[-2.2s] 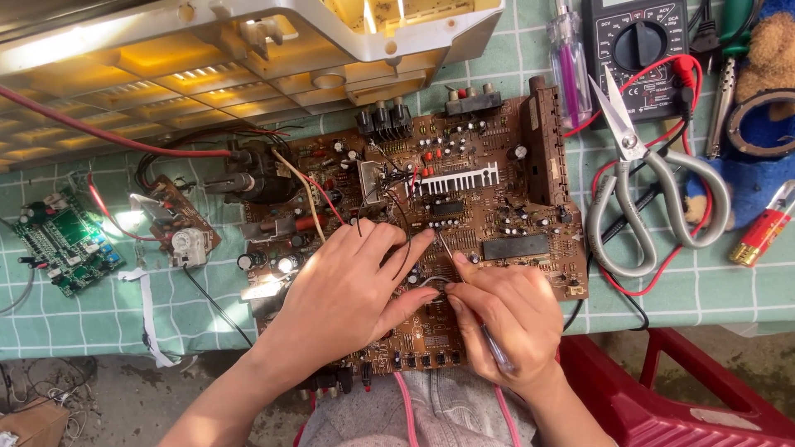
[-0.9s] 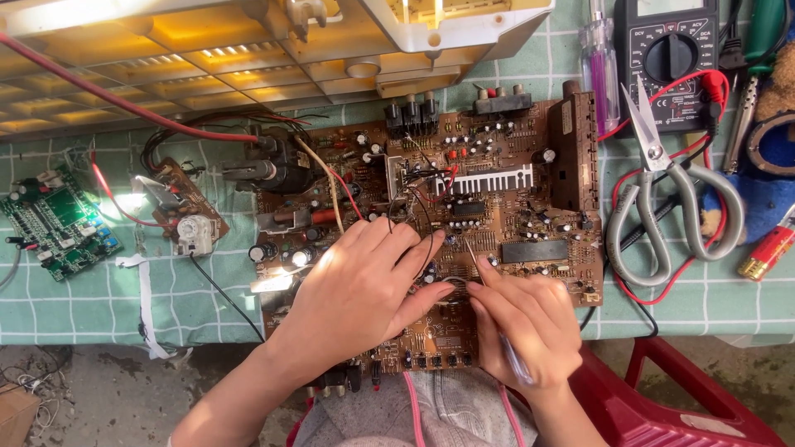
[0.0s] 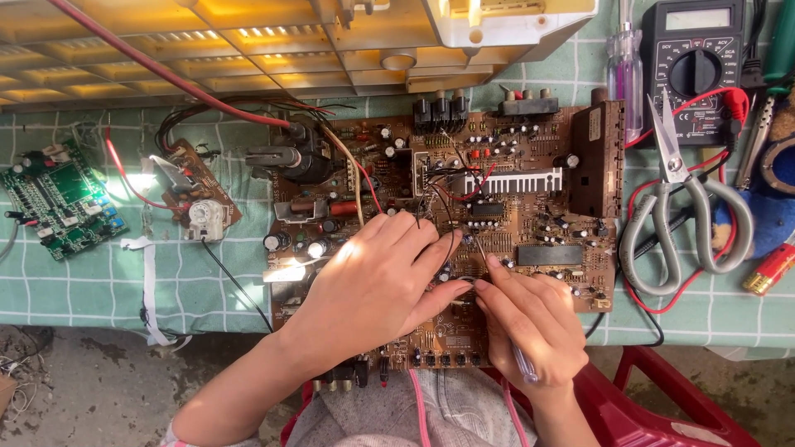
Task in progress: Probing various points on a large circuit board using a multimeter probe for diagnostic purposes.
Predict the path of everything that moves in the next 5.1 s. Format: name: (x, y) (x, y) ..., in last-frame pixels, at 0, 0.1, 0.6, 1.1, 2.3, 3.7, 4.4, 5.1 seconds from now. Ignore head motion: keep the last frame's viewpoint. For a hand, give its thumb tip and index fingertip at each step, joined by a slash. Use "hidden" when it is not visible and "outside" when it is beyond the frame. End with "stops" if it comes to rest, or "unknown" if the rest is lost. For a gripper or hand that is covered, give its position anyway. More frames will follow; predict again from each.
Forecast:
left hand: (470, 285)/(453, 235) (470, 286)/(452, 235) (469, 286)/(452, 235) (467, 288)/(461, 229) stops

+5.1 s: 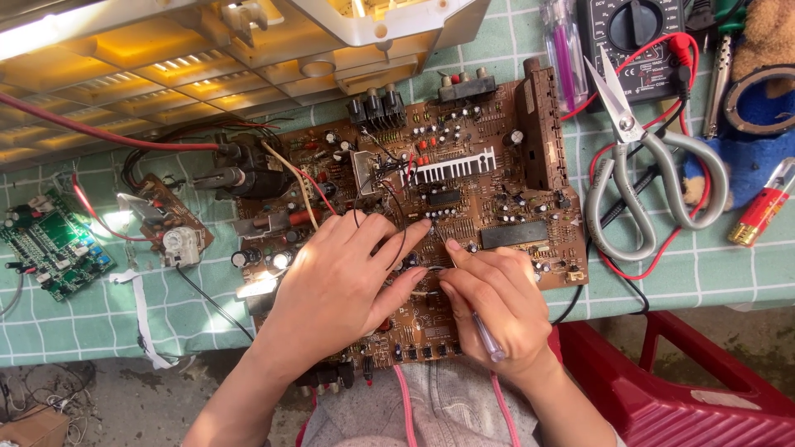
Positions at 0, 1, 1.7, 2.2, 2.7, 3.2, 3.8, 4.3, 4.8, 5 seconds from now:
clear-handled tester screwdriver: (470, 298) (477, 301) (510, 311) (509, 314) (511, 312) (500, 314) (475, 312) stops
left hand: (423, 269)/(422, 222) (409, 235)/(403, 251) (455, 233)/(438, 232) (445, 222)/(438, 229) (449, 223)/(435, 222) (411, 226)/(405, 252) (385, 228)/(392, 249) (393, 231)/(399, 250) (394, 233)/(404, 244) (402, 234)/(408, 249)
right hand: (448, 285)/(445, 274) (457, 286)/(453, 275) (483, 285)/(476, 278) (484, 287)/(478, 278) (486, 290)/(480, 280) (476, 293)/(471, 282) (450, 294)/(448, 281) (451, 296)/(450, 285) (452, 293)/(451, 283) (459, 294)/(454, 286)

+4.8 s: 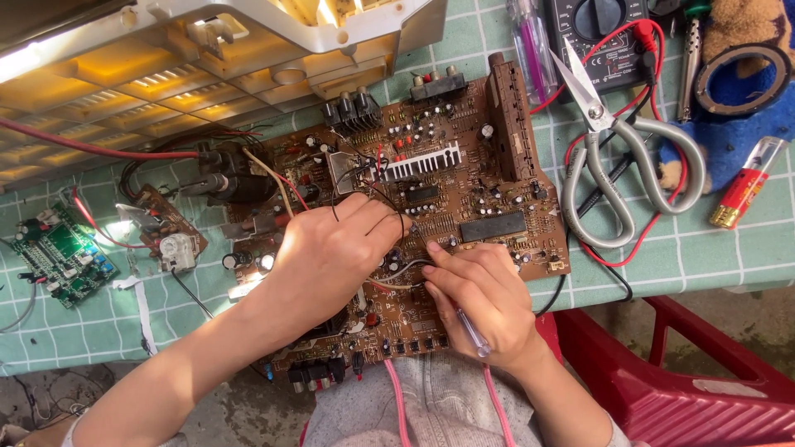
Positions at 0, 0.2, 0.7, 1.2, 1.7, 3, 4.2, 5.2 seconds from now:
clear-handled tester screwdriver: (452, 298) (454, 301) (478, 295) (481, 295) stops
left hand: (375, 228)/(384, 238) (381, 229)/(388, 243) (411, 228)/(404, 249) (419, 228)/(405, 237) (430, 231)/(408, 259) (429, 241)/(414, 242) (434, 241)/(420, 237) (389, 233)/(374, 234)
right hand: (429, 283)/(428, 273) (434, 283)/(430, 276) (460, 277)/(454, 267) (459, 279)/(449, 269) (466, 281)/(459, 270) (464, 279)/(456, 271) (463, 279)/(455, 271) (459, 281)/(448, 272)

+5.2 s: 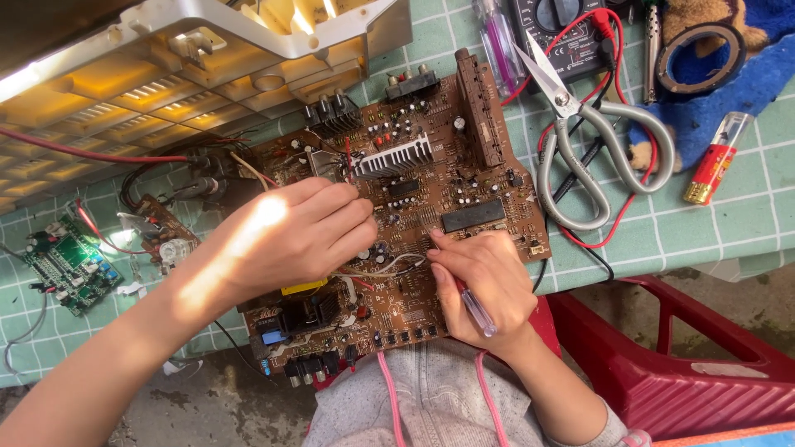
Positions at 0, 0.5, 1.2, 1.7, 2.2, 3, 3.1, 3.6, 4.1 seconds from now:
clear-handled tester screwdriver: (460, 282) (429, 288) stops
left hand: (366, 223)/(354, 226) (238, 208)/(246, 206) (369, 208)/(362, 233) (382, 202)/(367, 235) (383, 212)/(384, 225) (374, 206)/(369, 226) (377, 209)/(370, 231) (394, 208)/(378, 232) (397, 204)/(380, 208)
right hand: (434, 265)/(425, 258) (403, 277)/(401, 266) (404, 275)/(400, 262) (406, 273)/(401, 261) (398, 271)/(396, 264) (403, 270)/(400, 261) (406, 270)/(403, 260) (406, 271)/(403, 259) (399, 270)/(398, 261)

